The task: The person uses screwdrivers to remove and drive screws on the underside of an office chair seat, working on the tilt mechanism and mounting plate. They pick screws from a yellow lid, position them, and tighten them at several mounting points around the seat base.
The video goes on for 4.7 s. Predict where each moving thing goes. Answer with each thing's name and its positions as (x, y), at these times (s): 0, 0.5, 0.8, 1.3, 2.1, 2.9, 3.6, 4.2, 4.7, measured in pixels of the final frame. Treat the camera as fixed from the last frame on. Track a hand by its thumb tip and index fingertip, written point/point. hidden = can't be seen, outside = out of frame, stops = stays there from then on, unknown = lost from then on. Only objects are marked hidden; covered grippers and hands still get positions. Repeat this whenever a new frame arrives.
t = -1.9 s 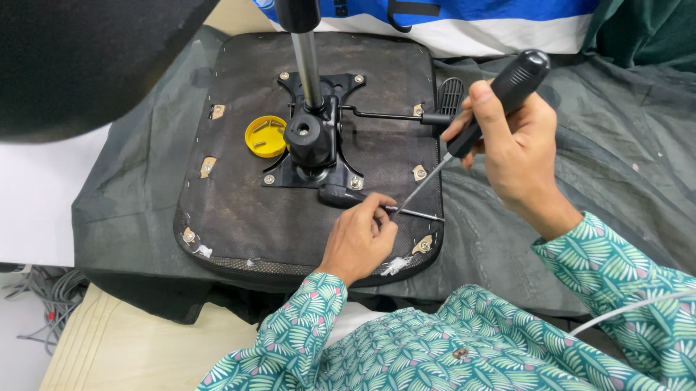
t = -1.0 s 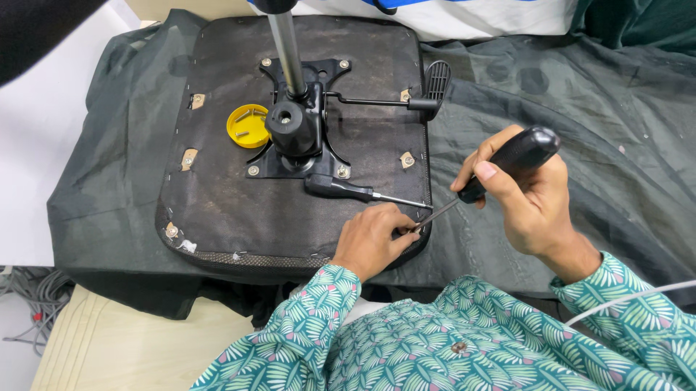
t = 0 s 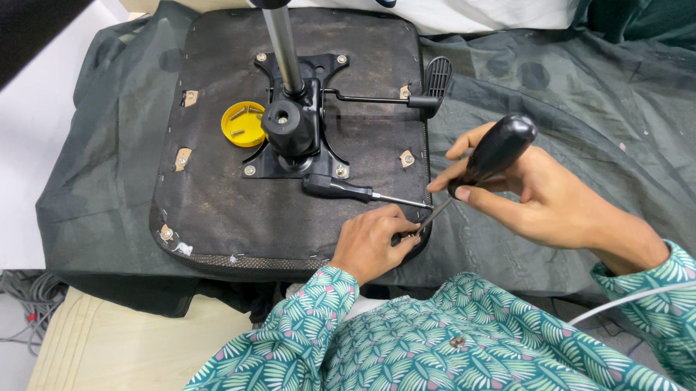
long black-handled screwdriver: (474, 174) (471, 177) (456, 169) (419, 219) (420, 216) (421, 223) (422, 219) (422, 223) (431, 198)
right hand: (464, 194)/(456, 155) (452, 199)/(462, 179) (449, 202)/(462, 193) (430, 243)/(420, 227) (427, 235)/(413, 225) (428, 244)/(440, 238) (427, 239)/(436, 235) (427, 243)/(438, 239) (439, 228)/(429, 211)

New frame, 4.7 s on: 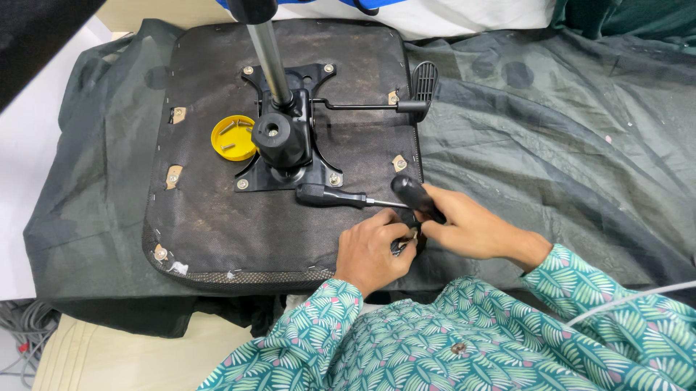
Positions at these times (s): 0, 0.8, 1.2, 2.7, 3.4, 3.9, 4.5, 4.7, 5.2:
long black-handled screwdriver: (418, 199) (476, 158) (474, 163) (462, 186) (457, 186) (451, 181) (475, 175) (502, 133) (412, 201)
right hand: (427, 228)/(416, 212) (449, 187)/(452, 167) (446, 181)/(455, 154) (423, 210)/(439, 188) (420, 216)/(429, 188) (415, 209)/(437, 186) (430, 193)/(451, 178) (466, 160)/(465, 153) (419, 231)/(421, 224)

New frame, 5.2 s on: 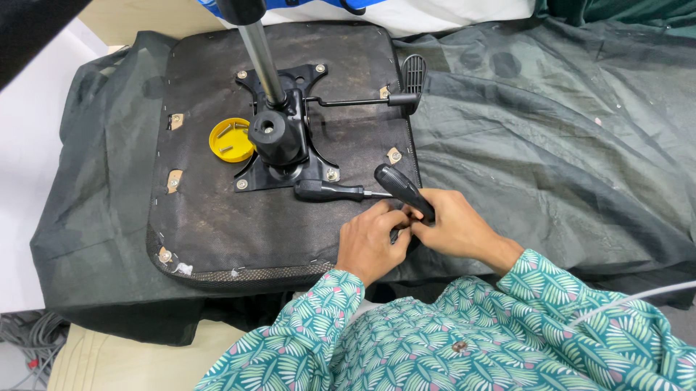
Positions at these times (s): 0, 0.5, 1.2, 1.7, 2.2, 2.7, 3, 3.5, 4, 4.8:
long black-handled screwdriver: (408, 195) (406, 200) (406, 200) (405, 197) (401, 191) (329, 217) (319, 215) (334, 207) stops
short black-handled screwdriver: (349, 192) (349, 192) (349, 192) (349, 192) (349, 192) (349, 192) (339, 194) (387, 93) (337, 109) (320, 111)
left hand: (408, 231)/(405, 227) (409, 234)/(407, 226) (407, 232)/(408, 224) (406, 229)/(405, 224) (401, 225)/(398, 220) (300, 199)/(309, 213) (284, 206)/(258, 218) (312, 198)/(303, 192) (328, 176)/(316, 172) (330, 171)/(322, 174)
right hand: (416, 224)/(418, 217) (421, 228)/(420, 222) (418, 225)/(419, 219) (416, 223)/(416, 218) (409, 215)/(412, 204) (345, 221)/(344, 203) (347, 206)/(345, 187) (386, 105)/(387, 95) (334, 129)/(334, 109) (308, 134)/(332, 118)

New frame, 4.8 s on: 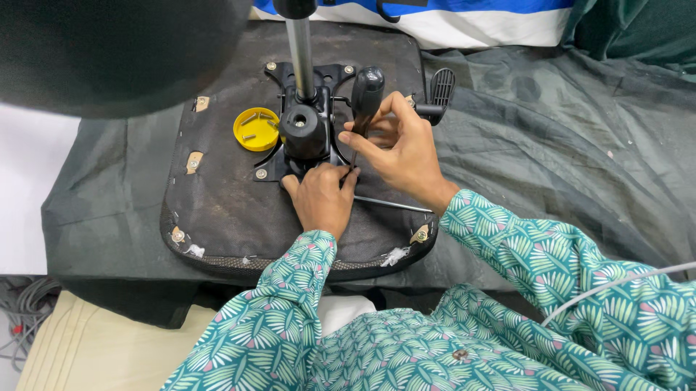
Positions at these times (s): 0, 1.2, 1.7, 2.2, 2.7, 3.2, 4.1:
long black-handled screwdriver: (365, 199) (365, 199) (375, 153) (440, 85) (414, 89) (407, 82) (382, 80)
short black-handled screwdriver: (363, 111) (356, 186) (374, 182) (365, 188) stops
left hand: (355, 171)/(346, 174) (339, 217)/(347, 201) (377, 190)/(369, 179) (361, 187)/(348, 162) (352, 177)/(344, 174) (354, 178)/(350, 171) (354, 169)/(348, 172)
right hand: (347, 132)/(373, 119) (364, 190)/(360, 177) (379, 164)/(385, 188) (428, 84)/(424, 80) (393, 100)/(396, 86) (389, 99)/(388, 88) (351, 102)/(343, 97)

